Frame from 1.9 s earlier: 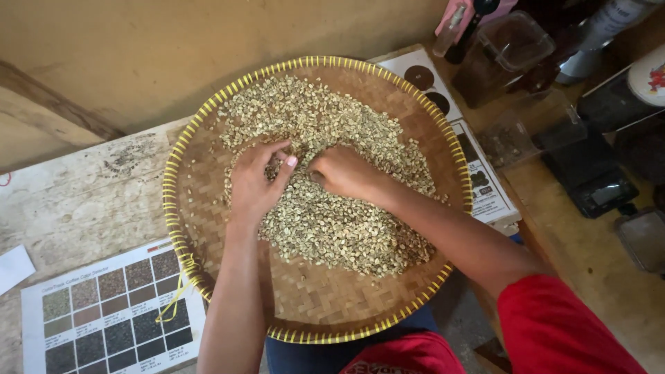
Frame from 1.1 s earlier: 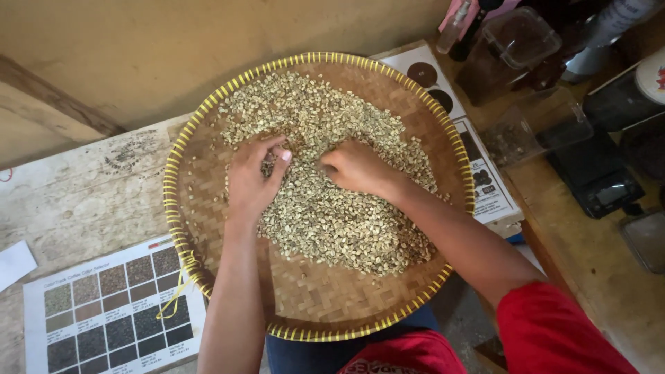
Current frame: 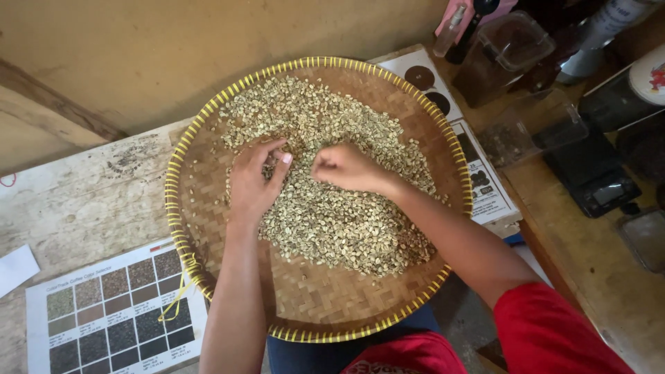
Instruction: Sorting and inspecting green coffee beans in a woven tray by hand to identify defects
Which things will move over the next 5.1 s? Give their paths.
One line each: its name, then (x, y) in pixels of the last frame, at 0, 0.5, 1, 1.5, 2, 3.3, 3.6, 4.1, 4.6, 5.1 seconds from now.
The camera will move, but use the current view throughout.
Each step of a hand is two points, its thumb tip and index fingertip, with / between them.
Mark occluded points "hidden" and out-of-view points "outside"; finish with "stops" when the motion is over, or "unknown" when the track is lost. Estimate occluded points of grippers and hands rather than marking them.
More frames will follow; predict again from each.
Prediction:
left hand: (289, 154)/(284, 140) (289, 154)/(285, 140) (287, 155)/(284, 142) (288, 154)/(283, 142) (288, 156)/(284, 142) (274, 152)/(270, 139) (244, 149)/(242, 139) (249, 150)/(246, 137) (285, 162)/(272, 140) (285, 158)/(287, 146)
right hand: (317, 173)/(313, 177) (325, 154)/(323, 158) (317, 161)/(316, 167) (337, 141)/(338, 149) (345, 140)/(337, 157) (343, 249)/(329, 232) (269, 311)/(259, 281) (316, 194)/(308, 180) (359, 244)/(338, 222) (348, 169)/(349, 132)

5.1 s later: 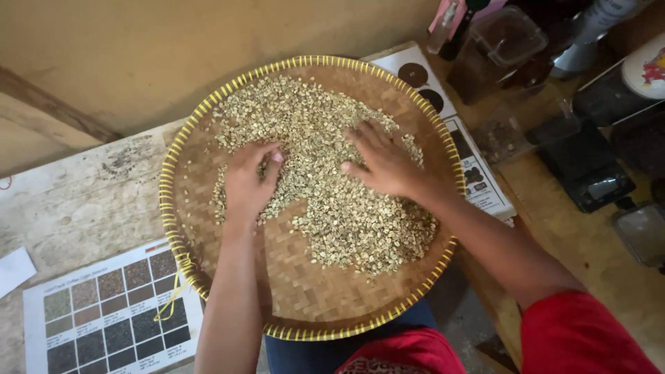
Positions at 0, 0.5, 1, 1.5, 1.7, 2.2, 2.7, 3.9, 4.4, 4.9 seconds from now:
left hand: (280, 157)/(282, 145) (270, 151)/(271, 139) (265, 147)/(264, 134) (240, 146)/(241, 147) (238, 148)/(239, 147) (230, 144)/(232, 141) (253, 150)/(247, 133) (255, 151)/(248, 132) (255, 150)/(248, 133) (180, 153)/(200, 139)
right hand: (342, 167)/(344, 131) (345, 187)/(330, 178) (304, 161)/(307, 136) (310, 136)/(310, 116) (281, 125)/(285, 96) (250, 190)/(250, 167) (331, 214)/(320, 208) (301, 120)/(296, 118) (332, 162)/(322, 159) (262, 294)/(245, 271)

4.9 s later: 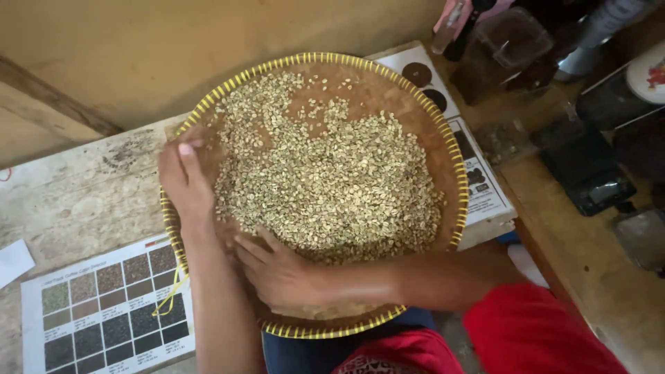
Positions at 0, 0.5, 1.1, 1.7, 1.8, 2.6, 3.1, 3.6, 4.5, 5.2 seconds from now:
pile of green coffee beans: (324, 175) (333, 176) (336, 181) (335, 178) (336, 176) (346, 174) stops
left hand: (182, 149)/(202, 135) (225, 144)/(227, 135) (303, 174)/(299, 149) (269, 149)/(253, 133) (284, 154)/(270, 136) (352, 198)/(349, 162) (349, 199)/(347, 161) (349, 197)/(347, 159) (333, 179)/(328, 151) (333, 179)/(330, 152)
right hand: (262, 292)/(245, 268) (242, 185)/(245, 161) (336, 160)/(334, 142) (377, 243)/(345, 185) (373, 230)/(340, 180) (379, 219)/(376, 223) (370, 236)/(383, 238) (376, 232)/(379, 236) (339, 253)/(336, 255) (368, 235)/(362, 239)

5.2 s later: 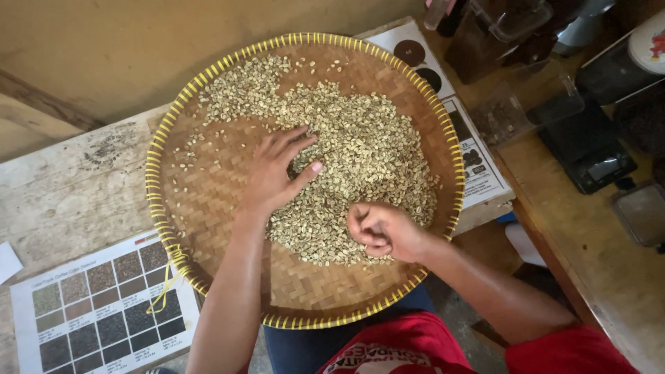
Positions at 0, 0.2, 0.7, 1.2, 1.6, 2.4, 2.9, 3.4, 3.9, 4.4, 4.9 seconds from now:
right hand: (362, 223)/(355, 228) (373, 198)/(369, 213) (375, 224)/(372, 224) (379, 215)/(377, 209) (397, 201)/(392, 196) (385, 191)/(383, 184) (388, 194)/(382, 188) (393, 187)/(387, 188) (404, 165)/(394, 183) (355, 209)/(350, 205) (333, 213)/(329, 212)

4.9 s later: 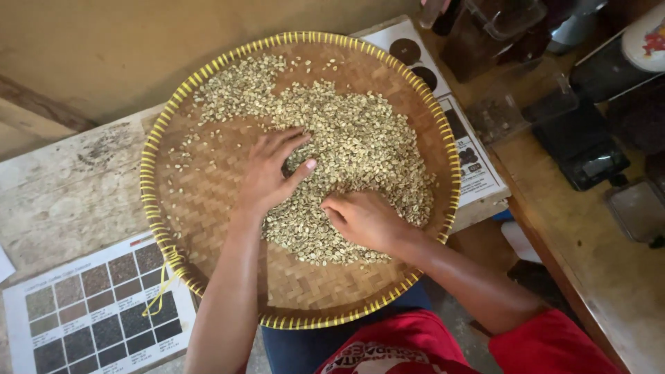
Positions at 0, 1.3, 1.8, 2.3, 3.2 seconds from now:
left hand: (317, 163)/(312, 138) (317, 163)/(312, 134) (316, 164)/(313, 136) (317, 164)/(314, 135) (240, 134)/(249, 121)
right hand: (330, 212)/(326, 211) (351, 189)/(346, 198) (454, 133)/(460, 155) (531, 48)/(521, 65) (288, 182)/(279, 172)

